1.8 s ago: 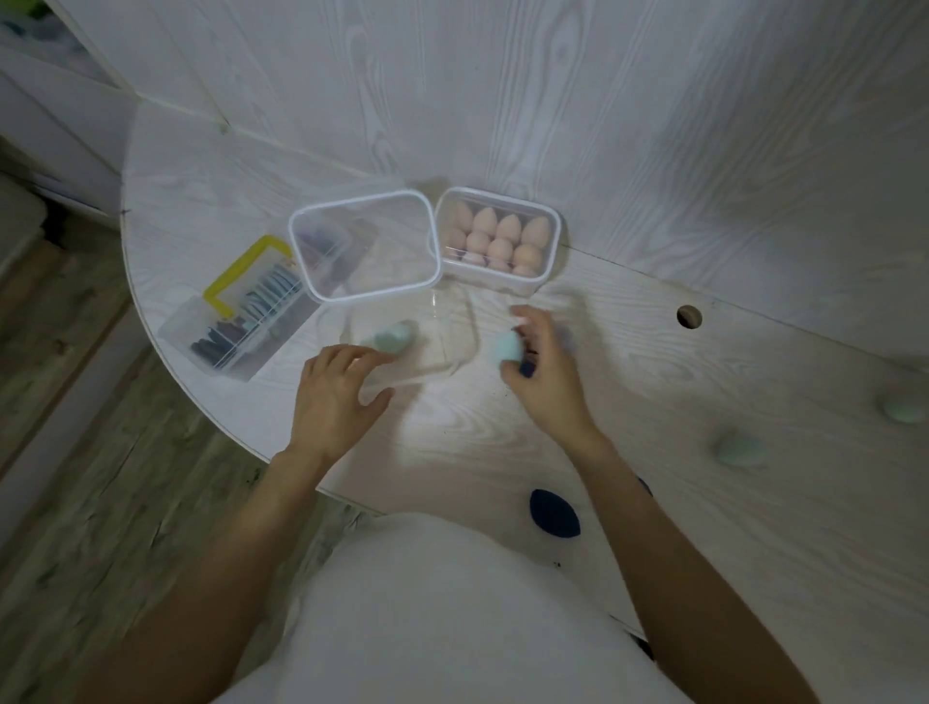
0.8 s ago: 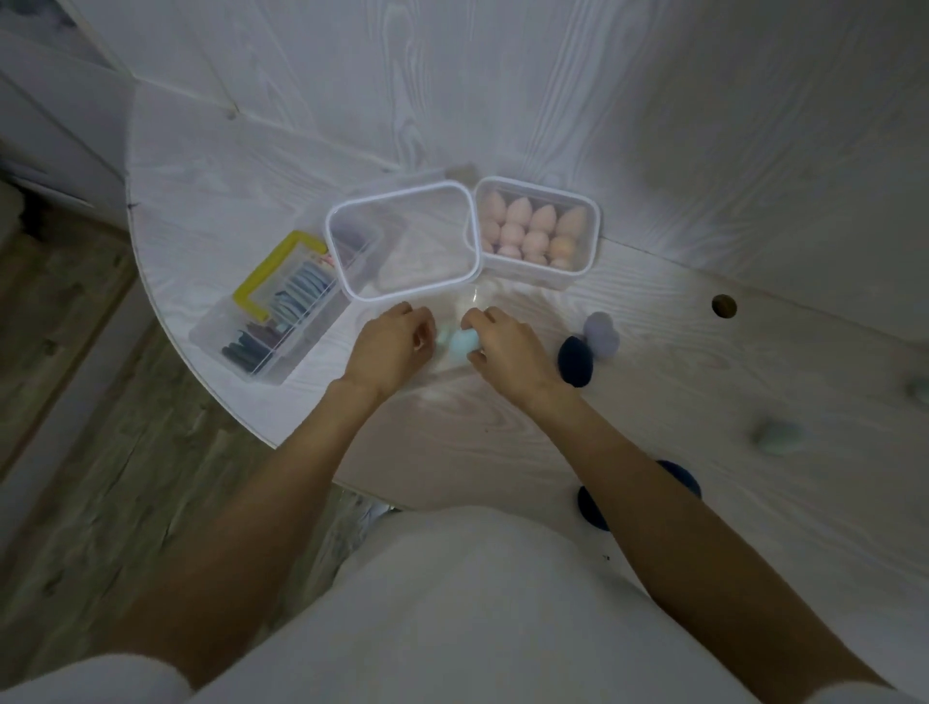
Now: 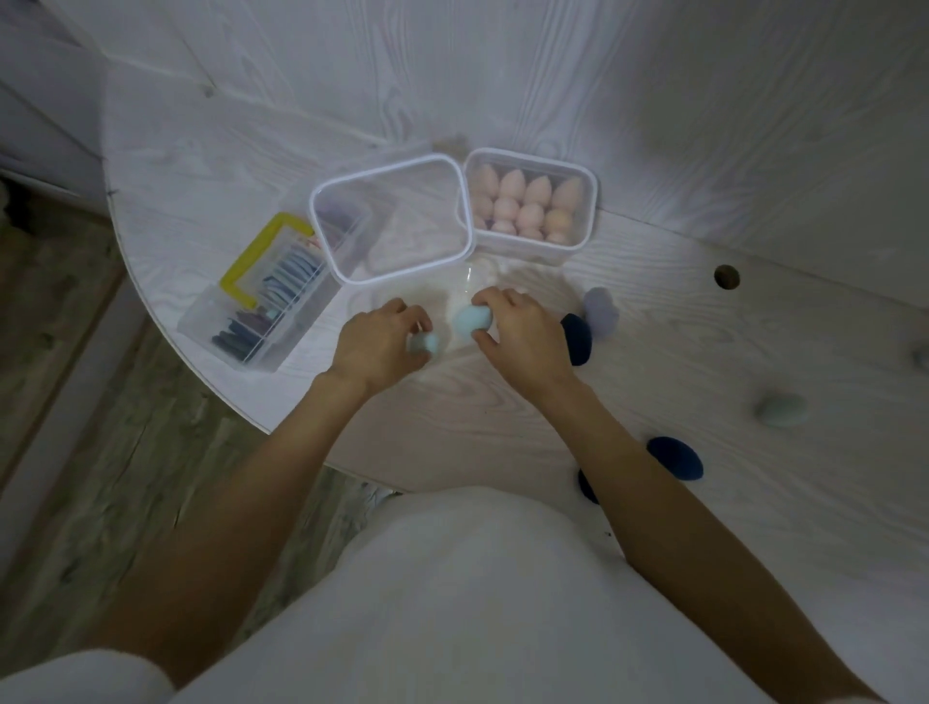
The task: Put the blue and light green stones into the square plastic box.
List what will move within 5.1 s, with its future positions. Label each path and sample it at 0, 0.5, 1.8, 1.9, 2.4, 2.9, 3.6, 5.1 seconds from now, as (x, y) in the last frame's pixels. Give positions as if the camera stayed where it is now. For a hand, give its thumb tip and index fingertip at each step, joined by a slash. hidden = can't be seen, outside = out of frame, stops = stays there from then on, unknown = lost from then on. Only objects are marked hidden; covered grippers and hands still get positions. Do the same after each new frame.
clear plastic box with hinged lid: (417, 308) (417, 308) (417, 308) (407, 338) (417, 331) (476, 330) (545, 333) (543, 336)
light green egg-shaped sponge: (425, 344) (413, 369) (414, 373) (415, 377) (421, 377) hidden hidden hidden
light green egg-shaped sponge: (472, 319) (435, 356) (438, 366) (437, 367) (438, 372) (495, 376) (567, 375) hidden
left hand: (432, 350)/(426, 325) (405, 362)/(402, 351) (403, 376)/(401, 356) (409, 379)/(407, 359) (411, 392)/(426, 353) (459, 391)/(489, 353) (511, 387)/(559, 357) (550, 398)/(570, 374)
right hand: (479, 327)/(478, 306) (441, 349)/(444, 338) (453, 352)/(449, 347) (452, 351)/(450, 348) (440, 359)/(446, 358) (515, 372)/(509, 360) (794, 428)/(770, 405) (682, 392)/(675, 372)

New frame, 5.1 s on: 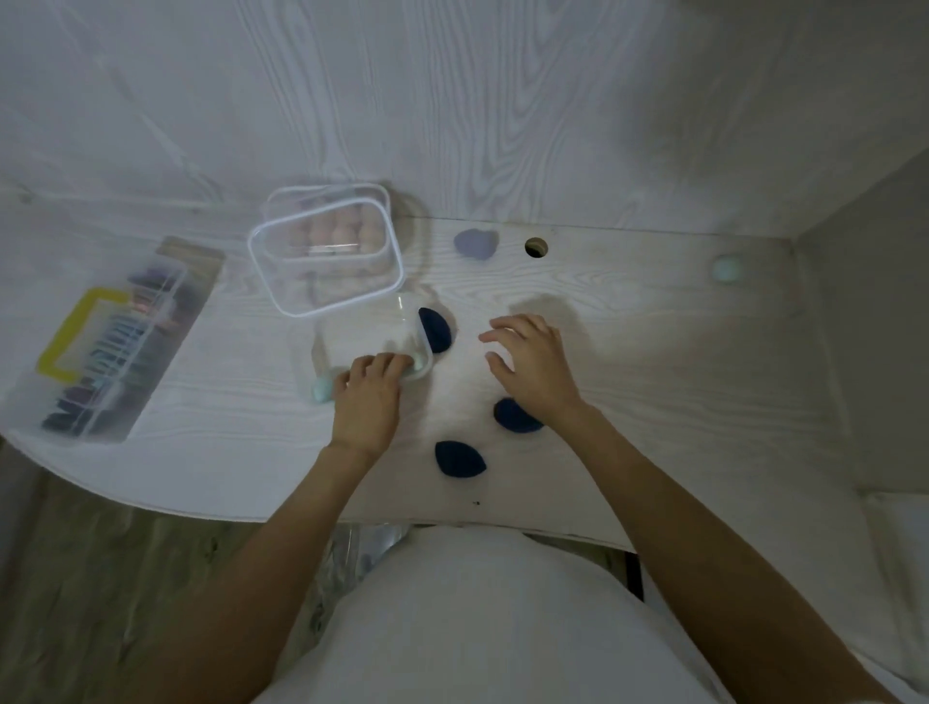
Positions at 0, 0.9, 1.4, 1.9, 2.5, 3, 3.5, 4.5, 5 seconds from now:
clear plastic box with hinged lid: (366, 337) (401, 331) (393, 344) (371, 356) (380, 357) (376, 359) (376, 364) (375, 370) (378, 371)
light green egg-shaped sponge: (727, 269) (575, 294) (474, 312) (419, 354) (427, 357) stops
dark blue egg-shaped sponge: (434, 329) (434, 329) (434, 329) (444, 331) (456, 333) (444, 316) (413, 354) (387, 364) (377, 378)
left hand: (387, 391)/(403, 365) (424, 376)/(435, 356) (428, 385)/(434, 361) (407, 409)/(418, 376) (415, 404)/(412, 353) (414, 406)/(412, 352) (405, 412)/(399, 390) (371, 425)/(327, 380) (372, 421)/(353, 380)
right hand: (492, 353)/(484, 337) (702, 295)/(693, 267) (473, 321)/(462, 286) (423, 353)/(423, 352) (465, 324)/(447, 301) (415, 331)/(407, 290) (413, 363)/(380, 345) (384, 364)/(368, 348) (396, 375)/(379, 361)

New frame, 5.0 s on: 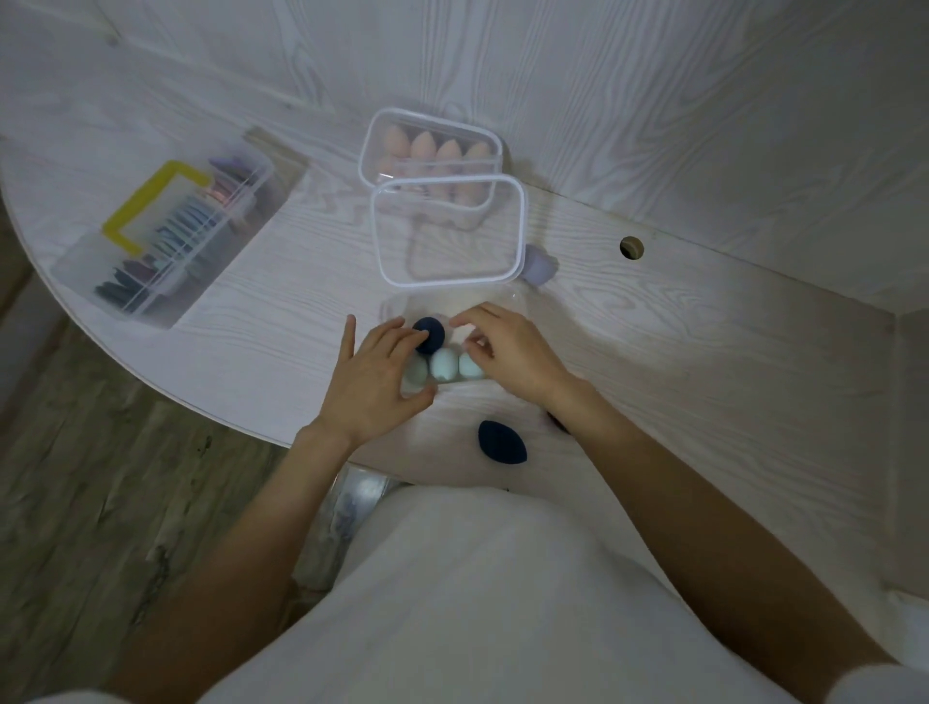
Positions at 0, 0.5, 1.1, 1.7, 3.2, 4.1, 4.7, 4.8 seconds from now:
clear plastic box with hinged lid: (450, 334) (460, 335) (447, 327) (451, 332) (452, 338) (461, 346) stops
light green egg-shaped sponge: (491, 330) (491, 330) hidden hidden hidden hidden (510, 331) (508, 332)
dark blue egg-shaped sponge: (502, 441) (501, 440) (455, 319) (463, 342) (466, 348) (464, 364) (464, 358) (467, 356)
dark blue egg-shaped sponge: (557, 421) (557, 421) (557, 421) hidden (488, 332) (480, 354) (495, 358) (495, 358)
left hand: (435, 383)/(420, 334) (431, 356)/(428, 323) (425, 338)/(428, 322) (476, 372)/(462, 320) (455, 345)/(459, 333) (466, 407)/(468, 343) (488, 412)/(484, 326) (503, 407)/(495, 328)
right hand: (469, 343)/(454, 324) (502, 457)/(501, 422) (476, 327)/(460, 315) (471, 338)/(460, 324) (499, 333)/(495, 325) (512, 384)/(512, 378) (523, 326)/(509, 312) (526, 334)/(522, 330)

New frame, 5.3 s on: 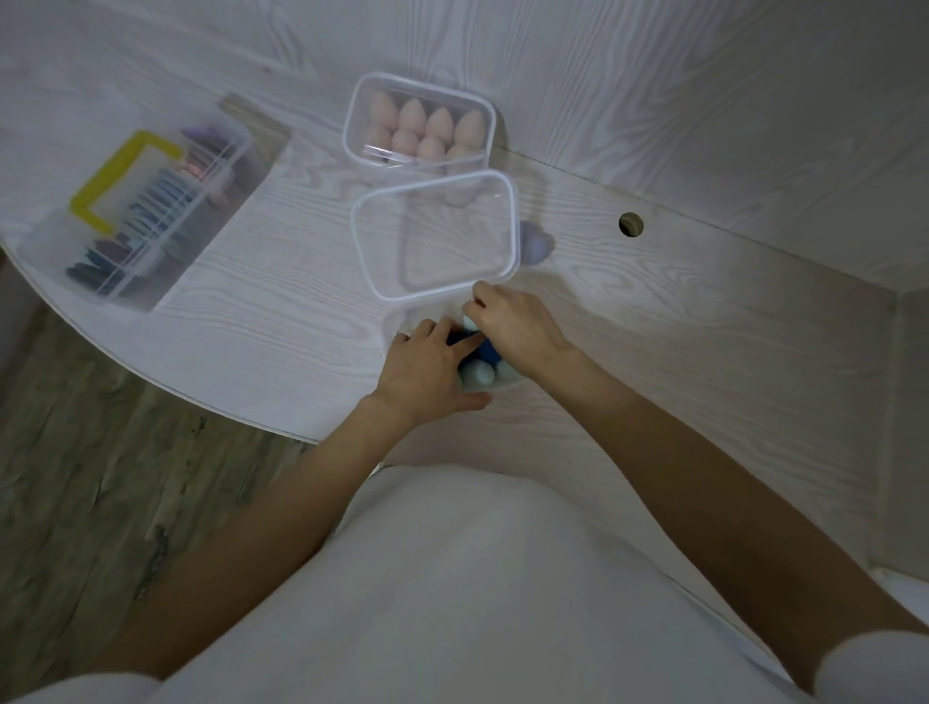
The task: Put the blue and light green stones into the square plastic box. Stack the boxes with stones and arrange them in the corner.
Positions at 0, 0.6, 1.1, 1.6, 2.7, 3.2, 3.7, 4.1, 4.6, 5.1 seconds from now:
clear plastic box with hinged lid: (453, 337) (456, 332) (451, 331) (451, 331) (452, 315) (449, 320) (442, 323) (424, 137) (435, 127) (651, 299)
box of pink sponges: (421, 126) (421, 126) (421, 126) (421, 126) (421, 126) (421, 126) (421, 126) (420, 154) (419, 184) (612, 351)
lavender gourd-shaped sponge: (534, 242) (534, 242) (531, 259) (428, 317) (435, 300) stops
left hand: (493, 391)/(486, 324) (478, 392)/(450, 326) (416, 350)/(399, 326) (438, 388)/(406, 325) (361, 210)/(382, 221) (422, 358)/(378, 291) (407, 351)/(376, 323) (340, 134)/(325, 117) (358, 101)/(354, 92) (625, 281)/(604, 242)
right hand: (505, 342)/(496, 334) (562, 249)/(558, 231) (520, 271)/(536, 243) (441, 325)/(436, 328) (553, 182)/(544, 167) (466, 373)/(468, 308) (503, 331)/(514, 328) (483, 160)/(491, 146) (500, 113)/(487, 126) (734, 353)/(721, 352)

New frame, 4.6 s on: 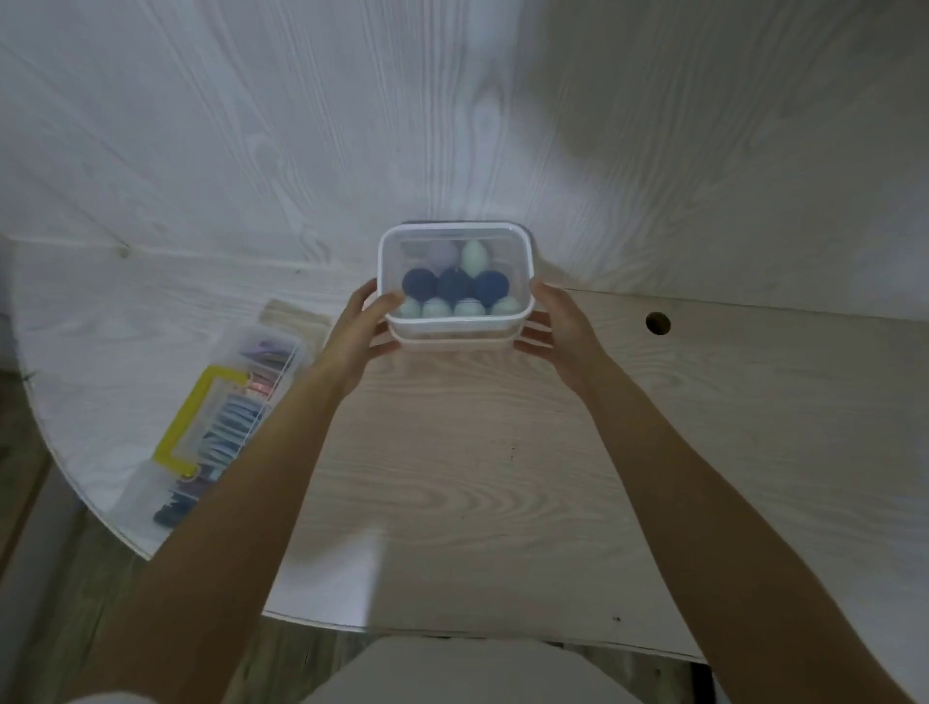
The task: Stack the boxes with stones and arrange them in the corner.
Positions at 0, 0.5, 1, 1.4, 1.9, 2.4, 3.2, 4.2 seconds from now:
clear plastic box with hinged lid: (454, 280) (698, 384) (837, 357) (896, 296) stops
box of pink sponges: (454, 337) (680, 448) (825, 423) (871, 362) (870, 347) stops
clear organizer case with yellow handle: (221, 428) (221, 428) (221, 428) (221, 428) (221, 428) (221, 428) (472, 410) (795, 320)
left hand: (400, 297)/(388, 283) (696, 407)/(656, 367) (926, 405)/(827, 390) outside outside (434, 502)/(409, 456) (443, 485)/(432, 402) (748, 349)/(766, 300)
right hand: (531, 281)/(518, 289) (826, 450)/(807, 446) outside outside outside (550, 472)/(536, 448) (492, 451)/(535, 395) (836, 379)/(874, 332)

